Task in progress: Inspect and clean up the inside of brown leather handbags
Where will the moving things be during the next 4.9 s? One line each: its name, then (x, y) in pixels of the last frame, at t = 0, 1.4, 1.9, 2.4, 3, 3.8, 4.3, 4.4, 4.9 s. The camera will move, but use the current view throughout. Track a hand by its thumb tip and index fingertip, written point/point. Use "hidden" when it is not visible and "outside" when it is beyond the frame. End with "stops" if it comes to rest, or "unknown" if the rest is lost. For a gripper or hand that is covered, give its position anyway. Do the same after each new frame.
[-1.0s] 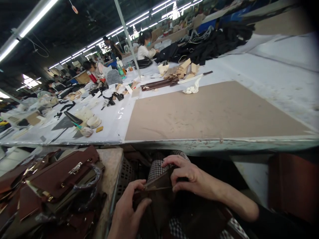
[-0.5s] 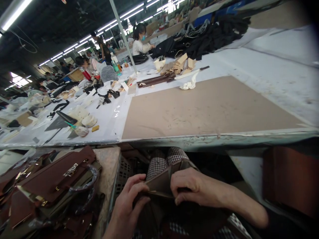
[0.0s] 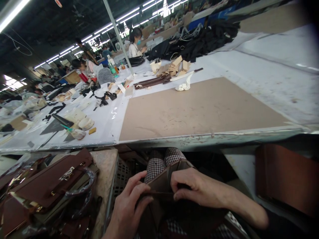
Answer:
olive and brown leather handbag: (169, 206) (170, 203) (167, 204) (168, 206) (177, 206) (175, 211) (174, 206) (178, 208) (185, 208)
left hand: (147, 196)/(150, 191) (146, 187)/(142, 199) (146, 183)/(137, 180) (148, 187)/(150, 187) (154, 188)/(155, 194) (173, 183)/(168, 189) (168, 182)/(167, 181) (161, 180)/(161, 182) (159, 194)/(174, 176)
right hand: (174, 197)/(177, 195) (161, 171)/(162, 172) (164, 171)/(165, 174) (166, 173)/(167, 176) (172, 176)/(173, 178) (174, 178)/(174, 171) (197, 199)/(195, 176) (207, 203)/(199, 176) (211, 217)/(200, 183)

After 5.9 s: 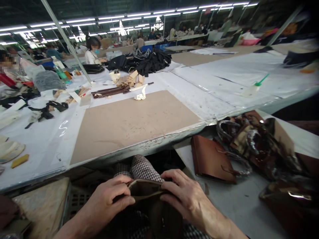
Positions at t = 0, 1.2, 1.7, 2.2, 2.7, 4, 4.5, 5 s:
olive and brown leather handbag: (152, 211) (148, 213) (149, 217) (148, 219) (154, 214) (153, 212) (153, 212) (150, 209)
left hand: (132, 198)/(129, 204) (131, 199)/(128, 205) (134, 201)/(131, 206) (133, 202)/(130, 206) (137, 207)/(132, 211) (137, 190)/(139, 199) (133, 193)/(143, 200) (138, 190)/(132, 197)
right hand: (165, 192)/(160, 190) (166, 196)/(161, 191) (165, 204)/(159, 205) (166, 211)/(148, 197) (168, 205)/(167, 196) (168, 199)/(168, 188) (165, 193)/(159, 194) (165, 193)/(157, 186)

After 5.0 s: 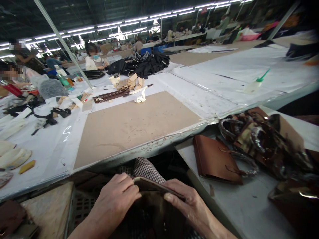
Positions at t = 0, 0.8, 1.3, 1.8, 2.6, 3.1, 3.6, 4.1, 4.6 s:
olive and brown leather handbag: (152, 212) (150, 205) (151, 210) (144, 208) (148, 209) (151, 208) (153, 207) (150, 208) (150, 209)
left hand: (139, 193)/(134, 200) (143, 177)/(136, 182) (144, 181)/(144, 173) (128, 198)/(132, 193) (133, 191)/(137, 190) (134, 187)/(131, 192) (136, 185)/(134, 179) (132, 192)/(135, 195) (125, 199)/(127, 198)
right hand: (167, 196)/(159, 189) (165, 185)/(163, 187) (155, 186)/(165, 195) (149, 186)/(140, 190) (150, 187)/(142, 189) (150, 187)/(142, 192) (147, 192)/(142, 188) (139, 187)/(136, 190) (143, 184)/(140, 186)

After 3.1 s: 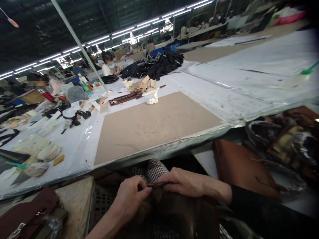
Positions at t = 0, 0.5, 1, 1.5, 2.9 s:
olive and brown leather handbag: (167, 212) (169, 211) (165, 212) (165, 213) (154, 198)
left hand: (148, 189)/(146, 193) (150, 187)/(148, 180) (147, 193)/(150, 197) (140, 199)/(142, 199) (149, 198)/(150, 200)
right hand: (165, 190)/(158, 194) (162, 195)/(157, 191) (153, 189)/(150, 191) (158, 186)/(155, 189) (158, 195)/(162, 199)

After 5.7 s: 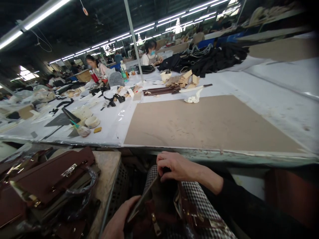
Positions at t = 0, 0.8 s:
left hand: (146, 228)/(141, 198) (150, 203)/(150, 199)
right hand: (161, 182)/(162, 176) (170, 171)/(172, 172)

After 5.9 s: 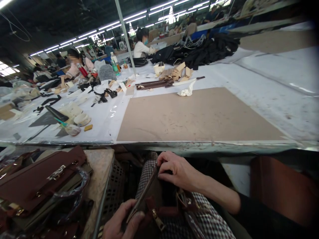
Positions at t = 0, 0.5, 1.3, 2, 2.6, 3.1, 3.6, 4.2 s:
olive and brown leather handbag: (164, 206) (162, 205) (160, 207) (165, 198) (168, 196) stops
right hand: (160, 177)/(161, 178) (155, 172)/(158, 174) (156, 171)/(159, 174) (161, 172)/(163, 172) (166, 166)/(168, 169) (165, 164)/(167, 165) stops

